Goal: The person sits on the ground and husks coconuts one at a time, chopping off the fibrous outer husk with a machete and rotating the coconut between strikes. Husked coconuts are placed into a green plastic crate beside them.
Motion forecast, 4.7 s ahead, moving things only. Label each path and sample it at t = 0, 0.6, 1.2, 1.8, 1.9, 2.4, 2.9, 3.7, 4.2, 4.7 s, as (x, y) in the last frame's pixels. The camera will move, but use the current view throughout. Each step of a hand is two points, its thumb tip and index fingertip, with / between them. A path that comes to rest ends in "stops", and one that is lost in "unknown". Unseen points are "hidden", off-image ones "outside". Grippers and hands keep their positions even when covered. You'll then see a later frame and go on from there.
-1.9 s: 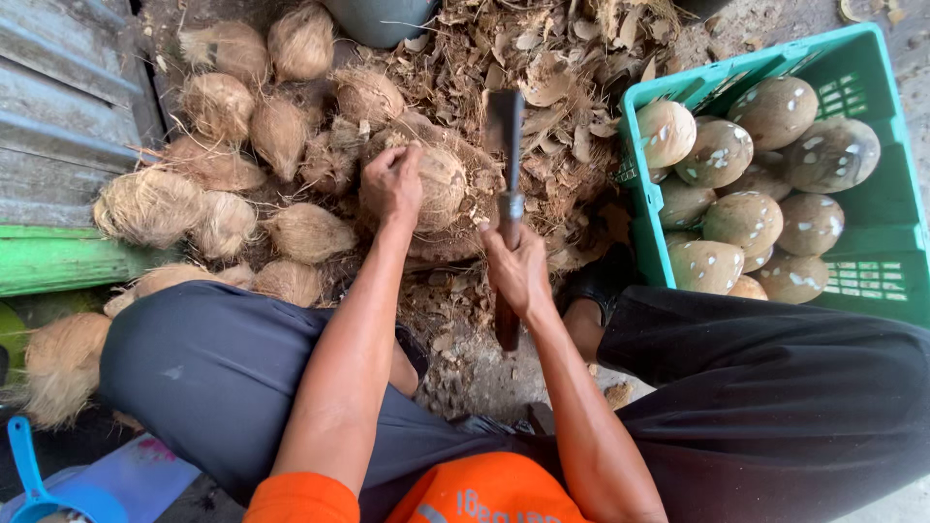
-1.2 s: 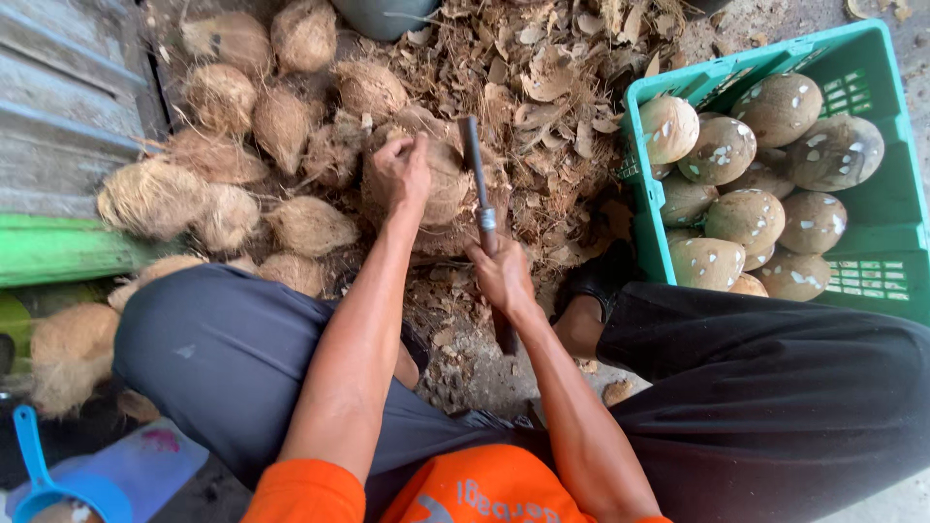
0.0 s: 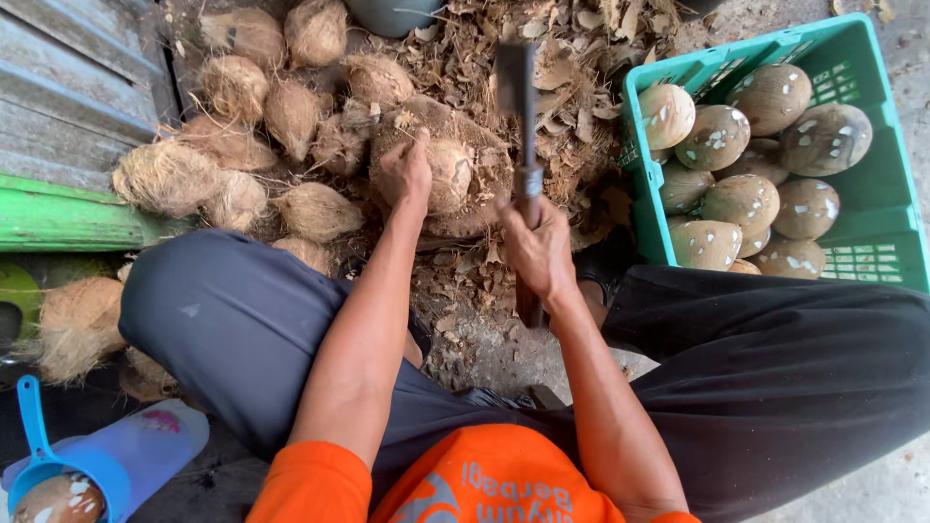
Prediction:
machete with wooden handle: (530, 182) (519, 206) (510, 191) (502, 211) (508, 211) (520, 188) (507, 211) (492, 210) (495, 214) (541, 185)
right hand: (507, 213)/(518, 232) (486, 223)/(494, 240) (486, 222)/(486, 242) (487, 238)/(490, 249) (492, 228)/(495, 246) (492, 214)/(497, 233) (489, 234)/(494, 239) (473, 231)/(486, 253) (478, 236)/(492, 253) (506, 209)/(511, 237)

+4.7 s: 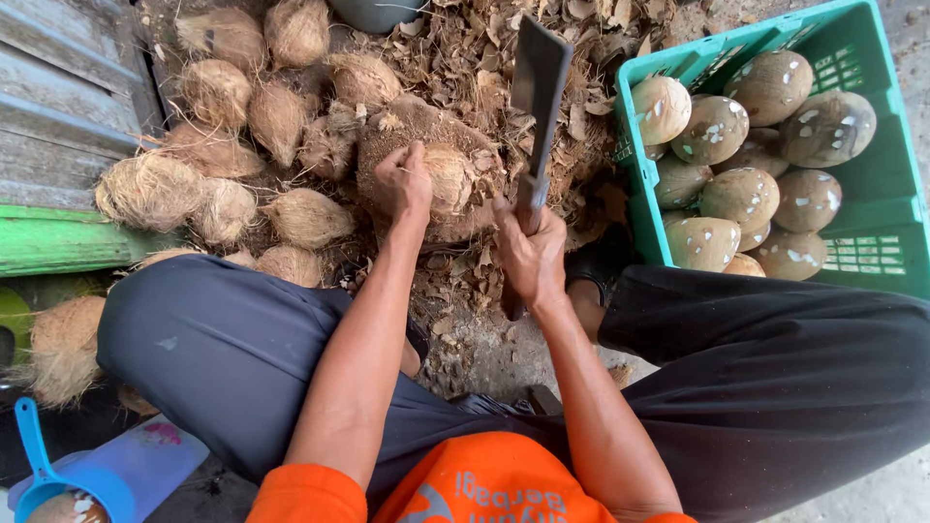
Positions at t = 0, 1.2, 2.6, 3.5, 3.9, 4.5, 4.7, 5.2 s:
machete with wooden handle: (533, 183) (526, 182) (483, 217) (548, 184) (539, 181) (505, 208) (516, 201) (487, 218)
left hand: (414, 148)/(422, 164) (408, 141)/(418, 161) (421, 139)/(420, 158) (416, 135)/(418, 161) (420, 138)/(424, 161) (420, 129)/(430, 150) (418, 147)/(424, 160) (414, 144)/(420, 158)
right hand: (498, 209)/(505, 237) (496, 209)/(500, 236) (468, 233)/(481, 248) (505, 210)/(510, 237) (502, 205)/(509, 237) (482, 223)/(491, 241) (487, 213)/(493, 239) (472, 239)/(483, 256)

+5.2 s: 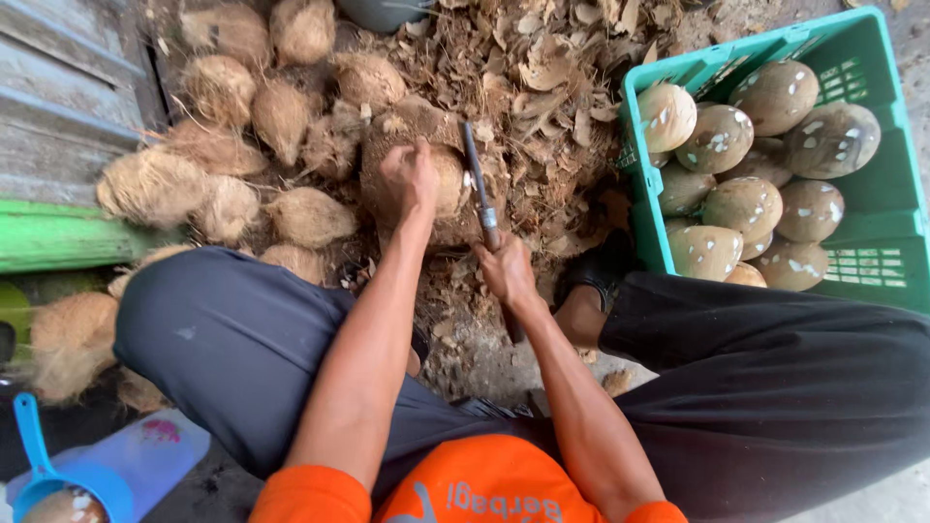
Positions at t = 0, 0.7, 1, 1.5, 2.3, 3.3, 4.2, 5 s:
machete with wooden handle: (488, 219) (549, 187) (499, 226) (497, 226) (545, 191) (495, 221) (496, 207) (491, 209)
right hand: (473, 240)/(483, 258) (510, 212)/(515, 244) (482, 249)/(499, 264) (477, 251)/(490, 269) (504, 214)/(512, 249) (477, 254)/(485, 262) (475, 232)/(486, 254) (476, 227)/(480, 248)

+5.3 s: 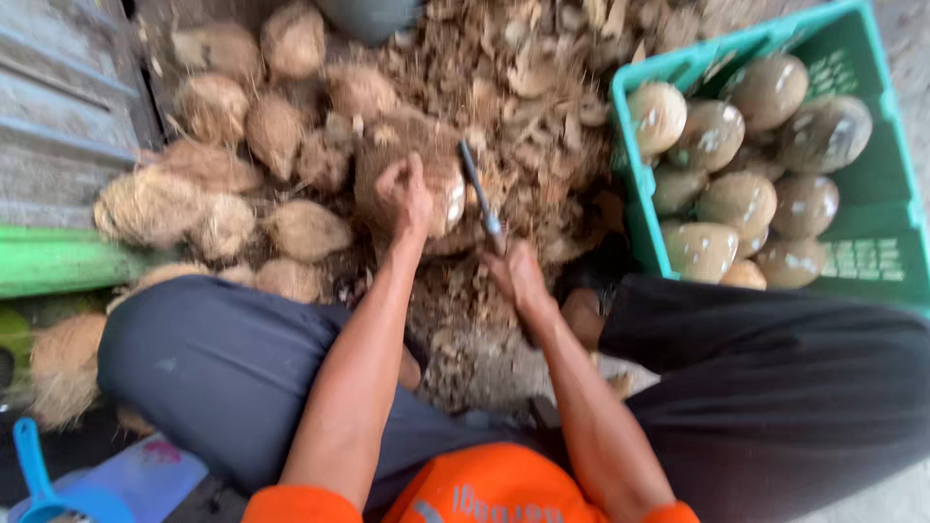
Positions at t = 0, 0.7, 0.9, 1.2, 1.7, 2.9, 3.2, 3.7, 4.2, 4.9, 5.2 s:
machete with wooden handle: (493, 227) (500, 203) (493, 221) (478, 229) (526, 193) (506, 196) (500, 207) (484, 226) (519, 202) (484, 221) (509, 207)
left hand: (415, 151)/(419, 165) (410, 152)/(420, 170) (409, 155)/(416, 172) (407, 153)/(404, 168) (412, 141)/(421, 168) (418, 149)/(422, 163) (418, 148)/(418, 156) (445, 155)/(414, 163) (421, 137)/(419, 149) (422, 146)/(423, 156) (425, 148)/(425, 160)
right hand: (473, 244)/(486, 258) (480, 228)/(498, 254) (473, 236)/(480, 258) (462, 255)/(472, 273) (494, 222)/(505, 250) (478, 225)/(485, 246) (482, 229)/(493, 252) (470, 245)/(479, 253) (496, 227)/(511, 236) (465, 235)/(483, 259) (486, 217)/(496, 246)

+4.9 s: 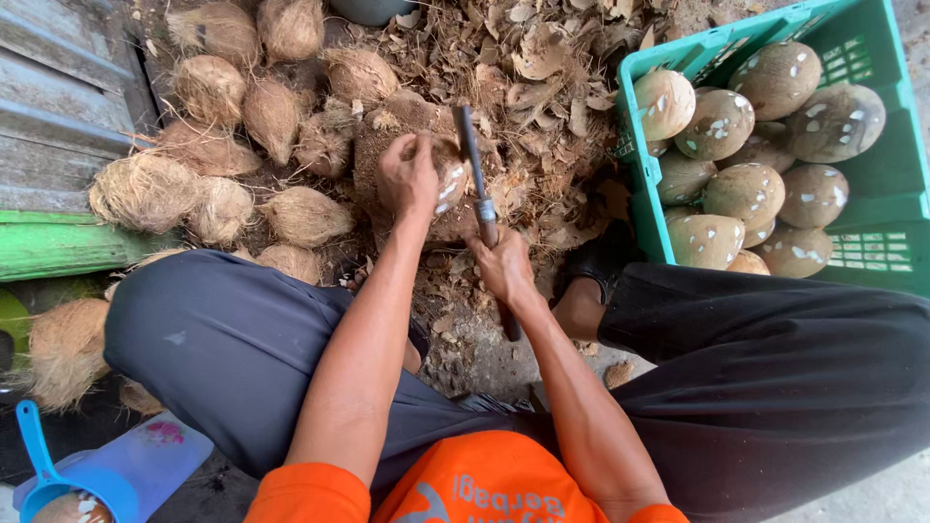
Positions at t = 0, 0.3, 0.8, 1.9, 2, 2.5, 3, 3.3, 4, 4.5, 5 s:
machete with wooden handle: (485, 212) (511, 199) (487, 220) (527, 181) (512, 202) (490, 217) (494, 210) (488, 215) (538, 180) (504, 209) (511, 201)
left hand: (423, 135)/(424, 145) (426, 137)/(426, 149) (423, 142)/(422, 150) (421, 131)/(427, 145) (423, 134)/(430, 148) (418, 138)/(428, 149) (417, 129)/(420, 137) (415, 139)/(421, 149) (425, 135)/(425, 143) (425, 138)/(418, 142) (441, 148)/(407, 124)
right hand: (466, 227)/(484, 251) (487, 208)/(497, 238) (466, 247)/(475, 264) (493, 210)/(499, 240) (483, 212)/(495, 239) (474, 230)/(476, 252) (474, 227)/(491, 254) (470, 231)/(480, 247) (494, 207)/(500, 240) (475, 216)/(486, 250) (487, 216)/(505, 230)

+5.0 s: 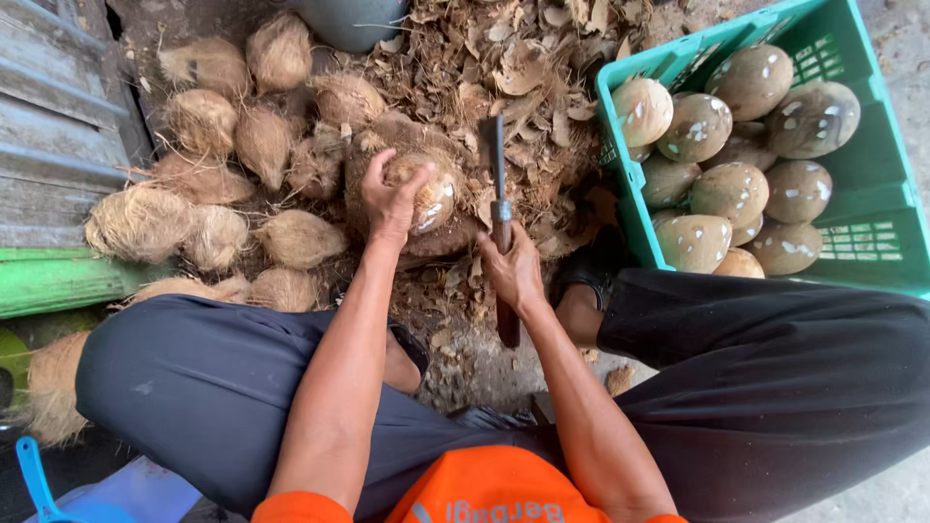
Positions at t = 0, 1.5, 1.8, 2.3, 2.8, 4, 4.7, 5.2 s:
machete with wooden handle: (501, 214) (485, 216) (498, 211) (487, 219) (484, 227) (481, 214) (471, 223) (495, 213)
left hand: (430, 165)/(396, 144) (419, 156)/(410, 165) (415, 157)/(412, 161) (420, 152)/(408, 158) (419, 153)/(412, 160) (401, 149)/(405, 164) (404, 150)/(405, 163) (410, 158)/(418, 170)
right hand: (479, 229)/(498, 242) (472, 252)/(489, 266) (471, 246)/(490, 256) (467, 249)/(476, 263) (469, 257)/(476, 268) (463, 237)/(465, 255) (453, 250)/(465, 269) (476, 246)/(491, 264)

